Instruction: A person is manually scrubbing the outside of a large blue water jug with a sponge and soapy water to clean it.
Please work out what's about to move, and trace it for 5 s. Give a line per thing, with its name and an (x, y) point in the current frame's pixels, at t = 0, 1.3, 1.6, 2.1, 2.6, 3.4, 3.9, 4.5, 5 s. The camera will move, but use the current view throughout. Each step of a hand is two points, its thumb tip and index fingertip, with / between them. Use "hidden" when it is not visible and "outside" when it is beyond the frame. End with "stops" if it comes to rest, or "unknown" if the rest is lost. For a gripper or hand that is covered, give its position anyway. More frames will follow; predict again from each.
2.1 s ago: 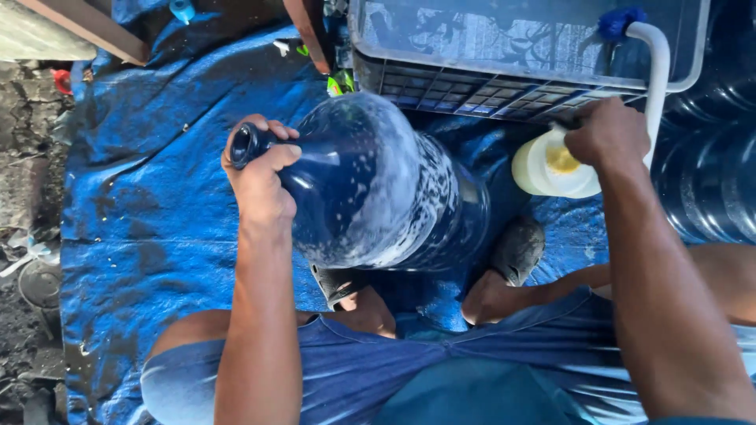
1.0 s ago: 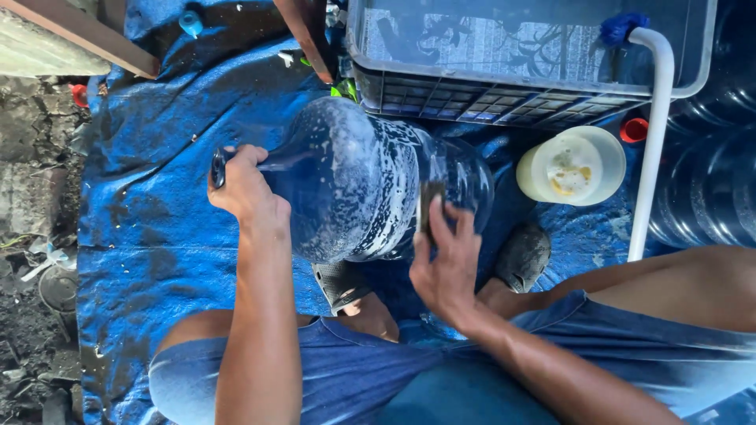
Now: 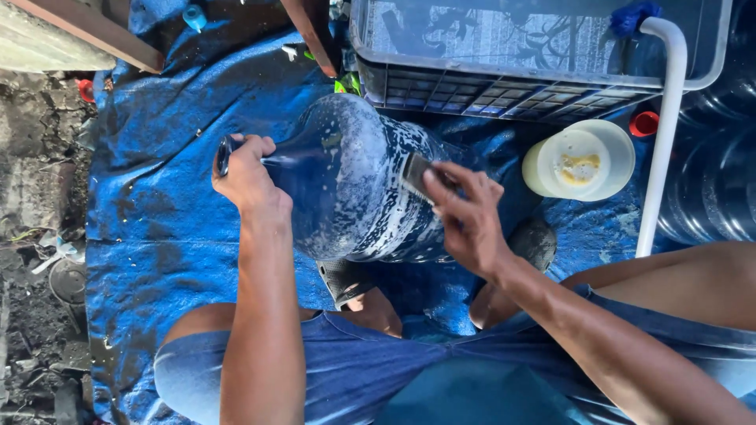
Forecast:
large blue water jug: (366, 182) (354, 177) (352, 179) (348, 182) (354, 183) (367, 194) (368, 192) (355, 191) (365, 197)
small dark scrub brush: (425, 178) (439, 184) (416, 209) (439, 163) (411, 193) (424, 137) (446, 163) (429, 161) (435, 165)
left hand: (271, 144)/(245, 139) (251, 130)/(227, 134) (243, 145)/(220, 153) (250, 143)/(234, 154) (254, 138)/(232, 140) (281, 145)/(258, 139) (296, 147)/(261, 132) (281, 137)/(246, 131) (296, 138)/(264, 124)
right hand: (440, 199)/(425, 177) (447, 211)/(436, 189) (439, 239)/(419, 215) (458, 183)/(442, 158) (435, 215)/(412, 192) (436, 147)/(435, 134) (447, 185)/(455, 161) (431, 178)/(430, 157) (442, 184)/(438, 154)

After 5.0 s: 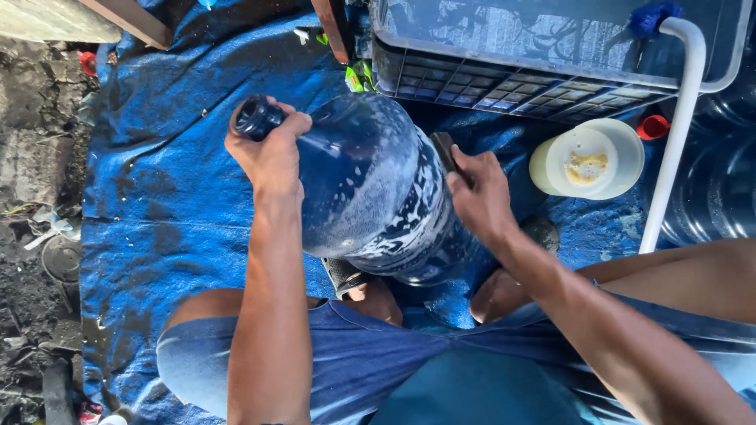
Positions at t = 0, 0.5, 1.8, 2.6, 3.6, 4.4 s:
large blue water jug: (378, 184) (368, 182) (378, 165) (369, 162) (371, 172) (371, 177)
small dark scrub brush: (448, 156) (437, 176) (455, 143) (397, 204) (451, 157) (464, 175)
left hand: (311, 119)/(280, 103) (293, 117)/(265, 109) (319, 123)/(280, 103) (273, 126)/(251, 126) (298, 119)/(268, 110) (303, 119)/(275, 101)
right hand: (454, 176)/(451, 145) (448, 202)/(450, 170) (483, 179)/(461, 138) (381, 228)/(395, 194) (447, 174)/(454, 166) (466, 199)/(472, 175)

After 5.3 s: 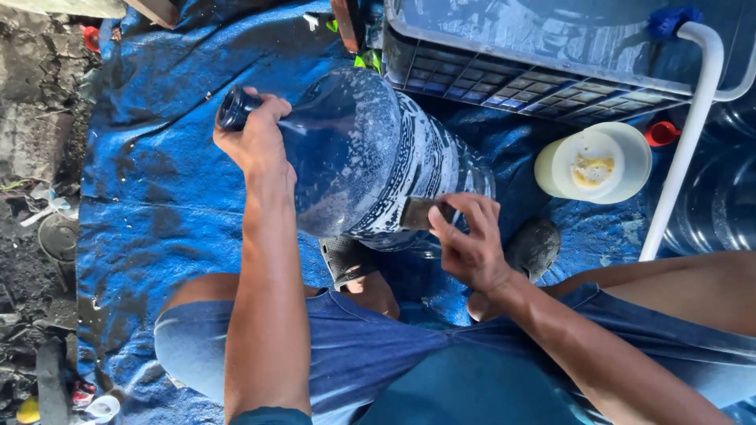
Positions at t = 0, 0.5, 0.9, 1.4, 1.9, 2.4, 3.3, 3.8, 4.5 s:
large blue water jug: (373, 161) (375, 170) (373, 171) (370, 171) (366, 169) (370, 170) (361, 173) (360, 175) (368, 173)
small dark scrub brush: (423, 214) (460, 157) (465, 163) (446, 157) (446, 145) (452, 175) (449, 185) (424, 183) (452, 163)
left hand: (291, 107)/(262, 94) (305, 133)/(274, 101) (302, 97)/(267, 85) (284, 112)/(255, 100) (295, 118)/(266, 98) (304, 121)/(277, 95) (283, 100)/(257, 95) (283, 103)/(254, 99) (299, 112)/(265, 97)
right hand: (444, 225)/(427, 212) (468, 180)/(471, 151) (471, 187)/(476, 157) (449, 181)/(455, 151) (440, 171)/(447, 149) (438, 206)/(452, 185) (464, 214)/(456, 184) (440, 208)/(428, 184) (461, 191)/(461, 147)

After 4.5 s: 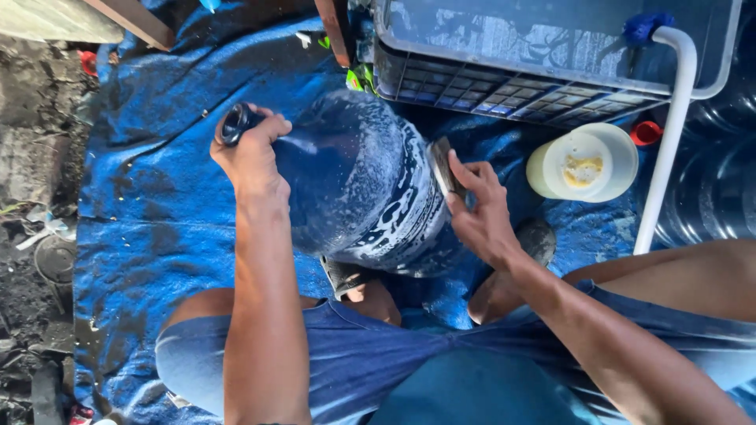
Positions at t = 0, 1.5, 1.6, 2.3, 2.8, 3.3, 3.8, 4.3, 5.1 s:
large blue water jug: (364, 181) (358, 180) (360, 184) (367, 188) (369, 195) (363, 189) (370, 188) stops
small dark scrub brush: (445, 168) (435, 186) (441, 172) (444, 170) (437, 162) (422, 201) (424, 207) (420, 190) (440, 168)
left hand: (295, 125)/(261, 112) (274, 127)/(247, 119) (277, 126)/(251, 116) (298, 121)/(271, 106) (307, 128)/(283, 109) (294, 124)/(269, 111) (301, 124)/(274, 110) (304, 126)/(275, 112) (300, 127)/(269, 114)
right hand: (455, 195)/(453, 152) (450, 204)/(443, 185) (451, 193)/(451, 164) (447, 182)/(458, 150) (447, 182)/(445, 149) (451, 241)/(422, 198) (452, 255)/(423, 202) (415, 218)/(429, 180) (439, 189)/(440, 166)

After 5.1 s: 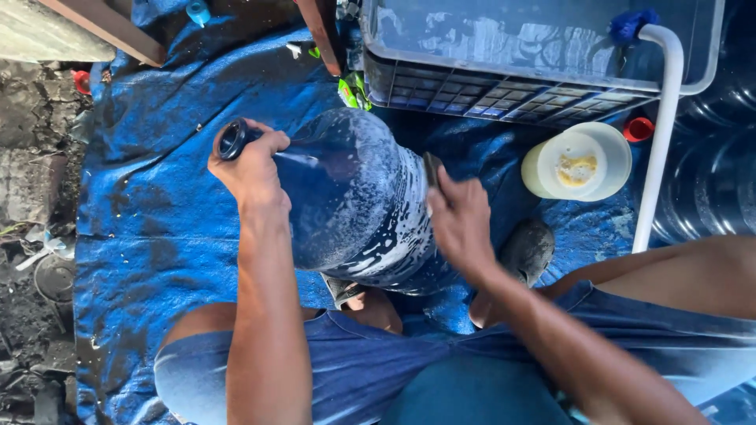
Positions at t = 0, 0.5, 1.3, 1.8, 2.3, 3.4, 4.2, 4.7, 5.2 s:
large blue water jug: (364, 198) (373, 197) (371, 196) (360, 193) (365, 191) (367, 178) (356, 204) (346, 192) (361, 188)
small dark scrub brush: (433, 175) (428, 157) (438, 173) (438, 201) (492, 176) (457, 203) (449, 194) (445, 190) (451, 176)
left hand: (292, 139)/(261, 128) (307, 149)/(272, 128) (322, 169)/(287, 146) (304, 166)/(268, 139) (305, 163)/(270, 134) (270, 143)/(240, 135) (273, 141)/(241, 128) (246, 128)/(205, 136) (297, 177)/(256, 141)
right hand: (433, 196)/(433, 173) (440, 168)/(433, 146) (448, 193)/(445, 162) (446, 221)/(445, 190) (508, 185)/(486, 165) (447, 216)/(463, 199) (458, 208)/(452, 179) (452, 213)/(450, 182) (455, 196)/(457, 166)

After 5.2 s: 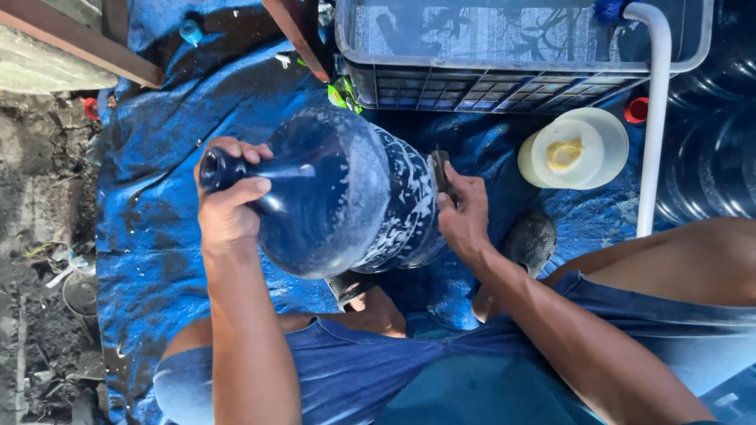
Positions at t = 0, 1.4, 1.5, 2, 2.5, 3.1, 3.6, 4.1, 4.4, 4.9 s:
large blue water jug: (343, 194) (325, 201) (323, 203) (327, 199) (341, 206) (323, 201) (321, 197) (323, 195) stops
small dark scrub brush: (441, 174) (425, 188) (429, 182) (420, 183) (417, 172) (424, 198) (430, 186) (401, 203) (415, 174) (395, 191)
left hand: (278, 188)/(236, 156) (247, 169)/(210, 147) (250, 166)/(213, 144) (251, 160)/(216, 139) (276, 169)/(242, 146) (244, 162)/(211, 143) (221, 162)/(189, 154) (225, 160)/(195, 150) (234, 155)/(201, 146) (229, 160)/(200, 153)
right hand: (447, 193)/(446, 163) (436, 212)/(426, 180) (439, 198)/(432, 168) (424, 190)/(422, 174) (423, 181)/(422, 165) (434, 222)/(430, 187) (437, 208)/(435, 175) (426, 230)/(397, 206) (420, 194)/(421, 167) (409, 216)/(392, 182)

